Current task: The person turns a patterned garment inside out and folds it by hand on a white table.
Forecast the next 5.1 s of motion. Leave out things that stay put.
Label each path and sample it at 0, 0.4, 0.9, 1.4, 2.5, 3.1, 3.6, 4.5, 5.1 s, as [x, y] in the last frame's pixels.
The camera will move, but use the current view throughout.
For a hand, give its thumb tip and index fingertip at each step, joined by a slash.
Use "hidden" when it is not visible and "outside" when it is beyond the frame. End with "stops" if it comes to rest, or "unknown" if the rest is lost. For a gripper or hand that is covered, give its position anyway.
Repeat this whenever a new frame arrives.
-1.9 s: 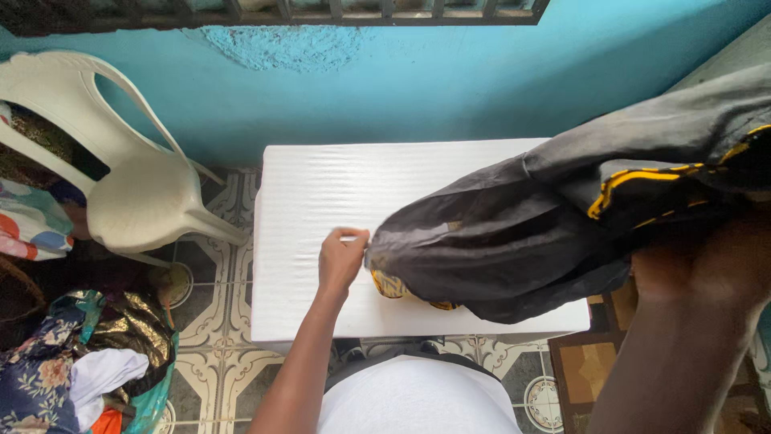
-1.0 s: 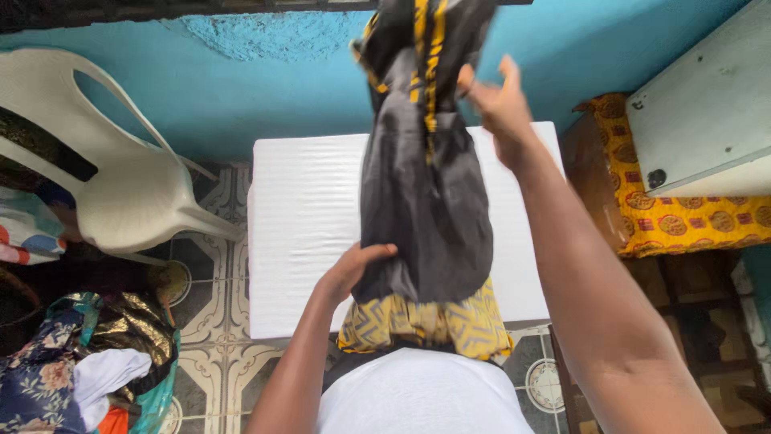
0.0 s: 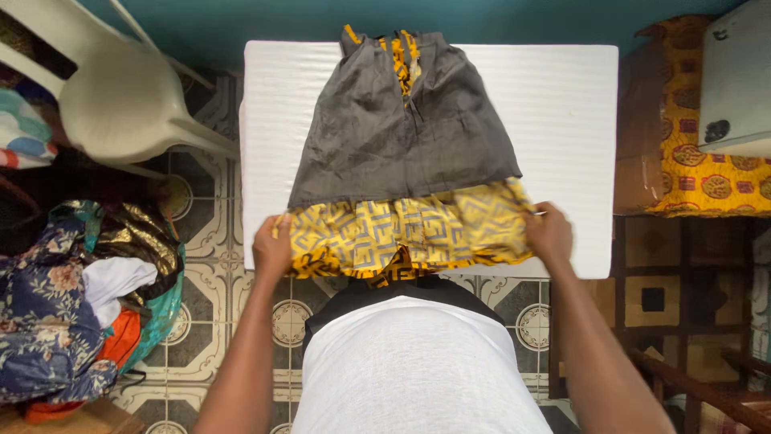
yellow patterned dress with dark lining: [407, 163] [401, 161] [404, 163] [410, 163] [412, 213] [408, 222] [416, 222] [394, 209] [383, 220]
left hand: [289, 220]/[287, 224] [366, 264]/[354, 237] [347, 282]/[358, 273] [316, 218]/[297, 211] [381, 234]/[372, 194] [377, 266]/[352, 199] [368, 241]/[346, 211] [381, 198]/[358, 174] [328, 179]/[374, 174]
right hand: [523, 216]/[533, 213] [457, 257]/[465, 233] [485, 270]/[477, 261] [524, 211]/[540, 203] [440, 228]/[445, 194] [430, 254]/[446, 200] [458, 216]/[492, 188] [399, 253]/[375, 231] [402, 281]/[394, 261]

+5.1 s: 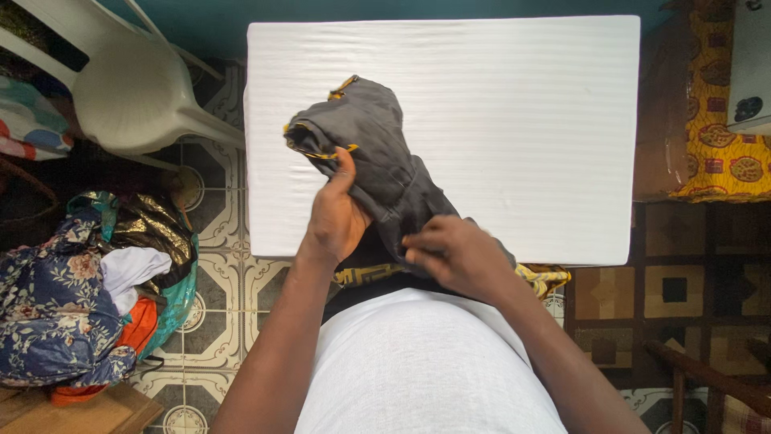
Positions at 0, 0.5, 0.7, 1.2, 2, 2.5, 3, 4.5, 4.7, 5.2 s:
yellow patterned dress with dark lining: [395, 193] [422, 195] [436, 200] [442, 187] [432, 193] [436, 181] [435, 201] [433, 202] [434, 180] [415, 190]
left hand: [339, 149]/[385, 147] [442, 211]/[438, 211] [444, 221]/[431, 190] [455, 209]/[438, 167] [481, 245]/[494, 222] [443, 208]/[453, 175] [406, 173]/[421, 173] [403, 174]/[425, 169] [423, 179]/[439, 177] [364, 167]/[413, 176]
right hand: [414, 254]/[406, 236] [445, 163]/[444, 139] [488, 148]/[482, 136] [485, 172]/[494, 151] [535, 177]/[519, 172] [465, 215]/[497, 166] [495, 200]/[499, 180] [475, 207]/[459, 180] [427, 256]/[414, 226] [463, 212]/[459, 194]

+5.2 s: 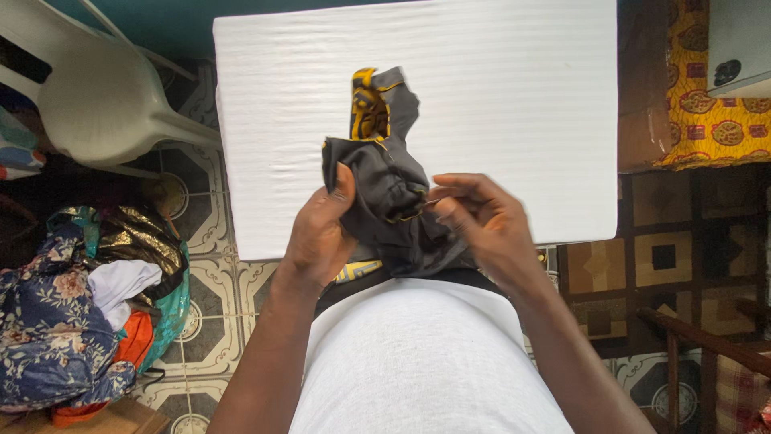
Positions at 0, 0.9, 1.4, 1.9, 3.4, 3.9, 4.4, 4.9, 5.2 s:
yellow patterned dress with dark lining: [392, 187] [413, 197] [403, 194] [381, 197] [391, 165] [405, 153] [405, 139] [399, 141] [389, 163]
left hand: [336, 168]/[389, 172] [400, 194]/[429, 214] [366, 171]/[385, 167] [318, 158]/[326, 155] [308, 234]/[297, 202] [291, 168]/[287, 146] [331, 178]/[309, 124] [295, 171]/[303, 163] [264, 198]/[241, 165]
right hand: [443, 205]/[438, 187] [430, 203]/[423, 207] [412, 232]/[422, 239] [452, 200]/[446, 203] [541, 128]/[514, 120] [567, 145]/[540, 139] [464, 168]/[468, 159] [426, 213]/[434, 204] [498, 201]/[492, 198]

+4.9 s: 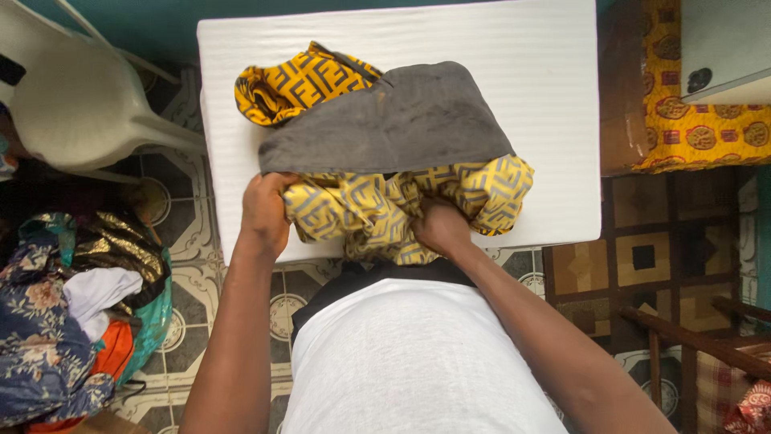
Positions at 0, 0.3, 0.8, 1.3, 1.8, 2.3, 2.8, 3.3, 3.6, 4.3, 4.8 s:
yellow patterned dress with dark lining: [392, 145] [383, 168] [399, 197] [406, 238] [401, 227] [398, 225] [387, 206] [384, 211] [379, 200] [358, 180] [367, 202]
left hand: [286, 175]/[295, 167] [255, 203]/[231, 169] [391, 225]/[428, 195] [355, 198]/[358, 197] [372, 220]/[400, 186] [368, 213]/[355, 194] [402, 238]/[404, 192] [339, 221]/[365, 191] [303, 187]/[320, 157] [397, 218]/[402, 188] [372, 212]/[379, 188]
right hand: [419, 217]/[426, 208] [491, 205]/[484, 203] [454, 265]/[445, 252] [547, 189]/[550, 183] [544, 198]/[543, 193] [526, 197]/[524, 188] [461, 236]/[456, 215] [479, 215]/[471, 202] [444, 230]/[452, 218] [446, 182]/[458, 136] [445, 194]/[436, 177]

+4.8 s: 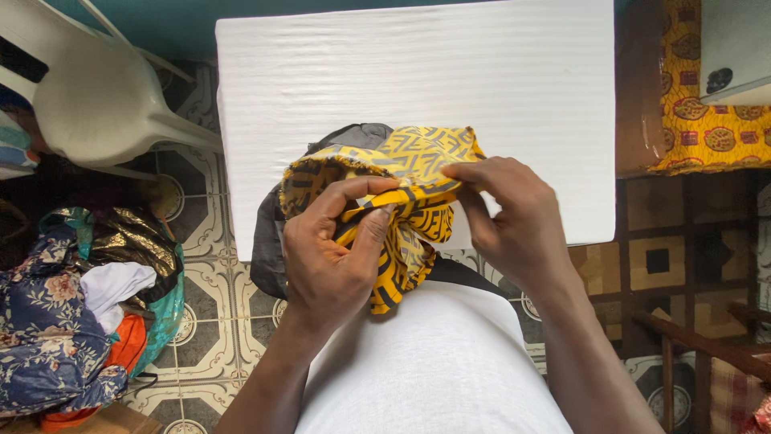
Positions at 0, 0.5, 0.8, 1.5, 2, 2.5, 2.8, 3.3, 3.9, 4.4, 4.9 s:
yellow patterned dress with dark lining: [379, 199] [371, 213] [354, 209] [290, 212] [328, 177] [447, 134] [443, 159] [406, 132] [409, 133] [414, 135] [407, 136]
left hand: [385, 208]/[392, 184] [259, 207]/[248, 198] [79, 209]/[76, 197] [86, 197]/[92, 180] [325, 235]/[193, 156] [316, 200]/[294, 166] [257, 220]/[282, 202] [263, 83]/[234, 52] [356, 253]/[337, 192] [359, 234]/[350, 216] [378, 235]/[364, 202]
right hand: [455, 193]/[447, 175] [507, 151]/[509, 156] [608, 143]/[593, 146] [403, 252]/[402, 169] [458, 161]/[438, 149] [709, 74]/[700, 55] [684, 132]/[688, 109] [634, 46]/[673, 5] [431, 248]/[438, 187] [425, 230]/[432, 212] [412, 211]/[416, 207]

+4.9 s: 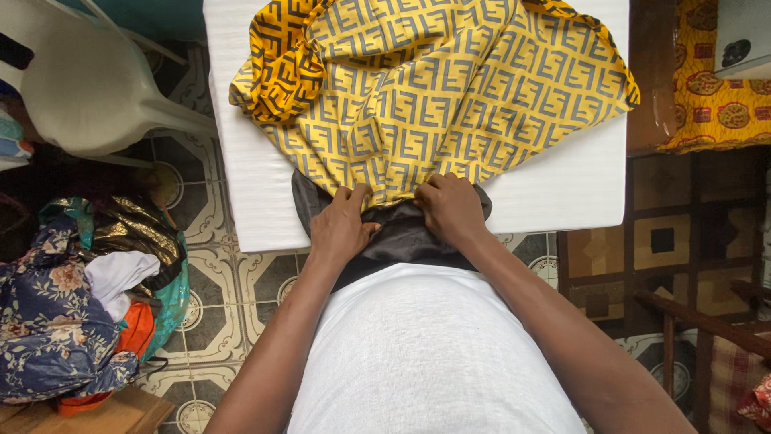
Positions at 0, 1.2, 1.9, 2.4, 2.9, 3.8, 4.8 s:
yellow patterned dress with dark lining: [410, 121] [408, 142] [422, 149] [421, 138] [442, 147] [421, 168] [417, 166]
left hand: [380, 225]/[365, 191] [360, 104]/[373, 102] [370, 184]/[374, 137] [418, 201]/[396, 163] [419, 221]/[431, 193] [365, 236]/[360, 133] [378, 189]/[382, 142]
right hand: [414, 199]/[419, 196] [482, 200]/[494, 170] [462, 217]/[458, 217] [470, 191]/[464, 183] [539, 168]/[505, 142] [441, 220]/[441, 209] [470, 218]/[455, 225]

